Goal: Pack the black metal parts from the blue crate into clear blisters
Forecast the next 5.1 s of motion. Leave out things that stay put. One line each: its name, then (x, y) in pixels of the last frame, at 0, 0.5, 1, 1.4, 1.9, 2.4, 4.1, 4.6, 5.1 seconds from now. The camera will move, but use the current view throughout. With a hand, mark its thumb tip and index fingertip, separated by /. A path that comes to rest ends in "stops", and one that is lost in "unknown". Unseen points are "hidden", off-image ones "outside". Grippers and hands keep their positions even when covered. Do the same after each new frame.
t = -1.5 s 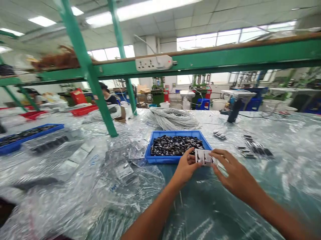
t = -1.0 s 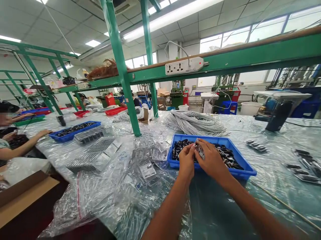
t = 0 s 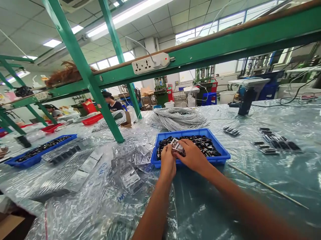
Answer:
clear parts packet with white label: (177, 147) (177, 146) (174, 147) (175, 147) (171, 145) (171, 147) (149, 164) stops
thin wooden stick: (268, 187) (268, 187) (268, 187) (268, 187) (268, 187) (268, 187) (307, 196) (274, 159) (245, 168)
clear parts packet with white label: (266, 148) (266, 148) (266, 148) (266, 148) (266, 148) (266, 148) (272, 175) (233, 197) (229, 192)
left hand: (171, 142)/(173, 144) (179, 145)/(177, 144) (179, 147)/(175, 144) (176, 150)/(174, 146) (169, 146)/(169, 144) (178, 147)/(175, 144) (196, 156)/(199, 151) (240, 209)/(231, 184) (235, 206)/(226, 187)
right hand: (178, 151)/(176, 143) (183, 149)/(176, 142) (178, 152)/(176, 144) (182, 151)/(181, 154) (185, 148)/(182, 143) (177, 151)/(174, 142) (275, 185)/(276, 184) (245, 150)/(242, 166) (229, 156)/(235, 175)

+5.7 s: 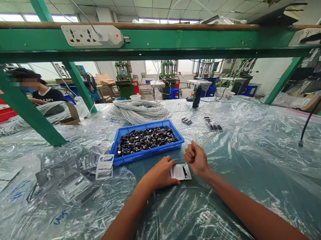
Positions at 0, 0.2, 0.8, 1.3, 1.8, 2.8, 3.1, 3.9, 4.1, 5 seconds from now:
thin wooden stick: (201, 147) (194, 149) (194, 152) (194, 151) (192, 154) (200, 160) stops
clear parts packet with white label: (181, 172) (182, 172) (180, 171) (184, 171) (182, 173) (136, 139) (130, 140) (132, 142) (126, 141) (131, 141)
left hand: (181, 185)/(177, 167) (186, 183)/(181, 170) (187, 180)/(181, 168) (190, 183)/(184, 170) (187, 180)/(183, 169) (135, 138)/(136, 137) (121, 137)/(124, 139) (133, 141)/(131, 139) (126, 139)/(126, 139) (133, 142)/(131, 138)
right hand: (190, 138)/(194, 154) (186, 140)/(188, 156) (182, 149)/(191, 163) (185, 142)/(188, 157) (181, 147)/(188, 160) (138, 142)/(135, 142) (143, 140)/(140, 135) (140, 143)/(135, 140) (143, 142)/(137, 134) (138, 144)/(138, 148)

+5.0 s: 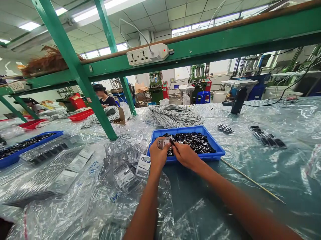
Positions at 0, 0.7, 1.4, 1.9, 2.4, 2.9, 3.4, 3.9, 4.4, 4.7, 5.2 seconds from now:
thin wooden stick: (253, 181) (257, 180) (258, 173) (259, 167) (251, 156) (242, 162) (256, 165) (243, 165) (246, 166) (254, 161) (242, 168)
clear parts packet with white label: (165, 142) (140, 154) stops
clear parts packet with white label: (275, 143) (275, 143) (270, 138) (234, 180) (237, 189) (233, 188) (237, 189) (236, 190) (240, 191) (242, 192) (237, 191)
left hand: (169, 144)/(167, 140) (152, 141)/(147, 131) (213, 169)/(223, 165) (229, 194)/(221, 171) (229, 199)/(229, 181) (230, 201)/(228, 179) (235, 201)/(226, 179) (239, 204)/(229, 186) (240, 198)/(229, 186) (242, 209)/(223, 183) (235, 201)/(224, 187)
right hand: (172, 147)/(172, 150) (224, 156)/(224, 156) (263, 144)/(268, 149) (240, 164)/(257, 177) (235, 149)/(247, 167) (227, 156)/(240, 174) (237, 154)/(248, 173) (227, 158)/(238, 176) (226, 163)/(239, 177) (234, 158)/(248, 174) (224, 159)/(234, 177)

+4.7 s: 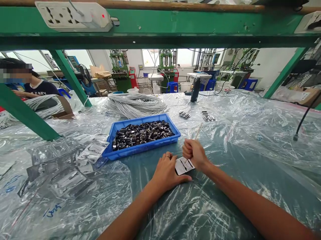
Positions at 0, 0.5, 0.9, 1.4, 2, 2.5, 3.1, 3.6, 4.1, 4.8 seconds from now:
thin wooden stick: (195, 139) (188, 147) (191, 144) (194, 149) (197, 154) stops
clear parts packet with white label: (184, 165) (181, 165) (179, 165) (160, 142) (125, 134) (124, 131) (124, 137) (125, 134) (121, 134) (121, 137)
left hand: (189, 177)/(179, 161) (185, 173)/(178, 164) (183, 172)/(177, 161) (161, 140)/(160, 138) (131, 133)/(130, 132) (129, 131)/(131, 130) (133, 135)/(131, 135) (132, 134)/(131, 134) (122, 134)/(122, 133) (134, 137)/(128, 133)
right hand: (183, 140)/(192, 150) (176, 142)/(183, 155) (180, 141)/(190, 150) (173, 140)/(169, 135) (135, 134)/(133, 137) (135, 138)/(128, 130) (135, 138)/(131, 136) (135, 140)/(136, 139) (144, 135)/(142, 133) (134, 136)/(133, 134)

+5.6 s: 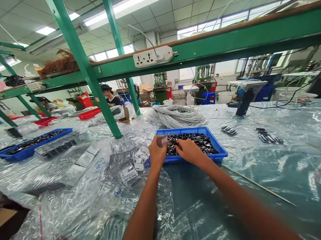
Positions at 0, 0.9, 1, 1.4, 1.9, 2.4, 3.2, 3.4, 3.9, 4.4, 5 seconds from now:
thin wooden stick: (258, 185) hidden hidden hidden (269, 179) (264, 176) (256, 171) (275, 166) (256, 168) (270, 163) (257, 168)
clear parts packet with white label: (229, 131) (229, 131) (229, 131) (229, 132) (248, 208) (247, 200) (229, 191) (239, 190) (233, 191) (238, 190) (234, 191)
clear parts packet with white label: hidden hidden hidden hidden (252, 186) (243, 166) stops
left hand: (166, 142)/(164, 138) (230, 186)/(241, 178) (226, 185)/(237, 176) (224, 185)/(236, 177) (216, 169)/(221, 167) (247, 217)/(236, 188) (242, 202)/(230, 191) (241, 204)/(228, 185) (242, 200)/(232, 187) (244, 204)/(230, 182) (243, 202)/(232, 186)
right hand: (178, 145)/(179, 149) (257, 154)/(252, 156) (236, 139)/(237, 132) (231, 136)/(232, 134) (259, 183)/(256, 190) (253, 149)/(258, 165) (232, 172)/(244, 188) (246, 159)/(256, 175) (234, 163)/(241, 178) (245, 156)/(254, 170) (237, 168)/(250, 182)

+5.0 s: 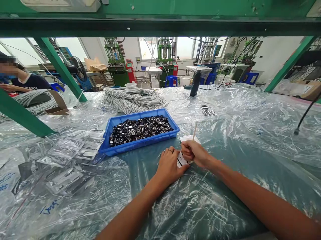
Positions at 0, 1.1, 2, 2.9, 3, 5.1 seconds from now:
thin wooden stick: (193, 139) hidden hidden hidden hidden (196, 172)
clear parts packet with white label: (183, 159) (134, 135) (132, 133) (134, 134) (134, 132) hidden
clear parts packet with white label: (190, 139) (190, 139) (190, 139) hidden hidden (179, 149)
left hand: (188, 165)/(181, 156) (130, 129)/(134, 128) (129, 130)/(129, 128) (129, 131)/(130, 129) (130, 129)/(132, 128) (176, 156)/(176, 153)
right hand: (182, 142)/(191, 150) (132, 128)/(135, 134) (139, 131)/(139, 137) (135, 139)/(132, 134) (135, 140)/(130, 138) (209, 174)/(207, 175)

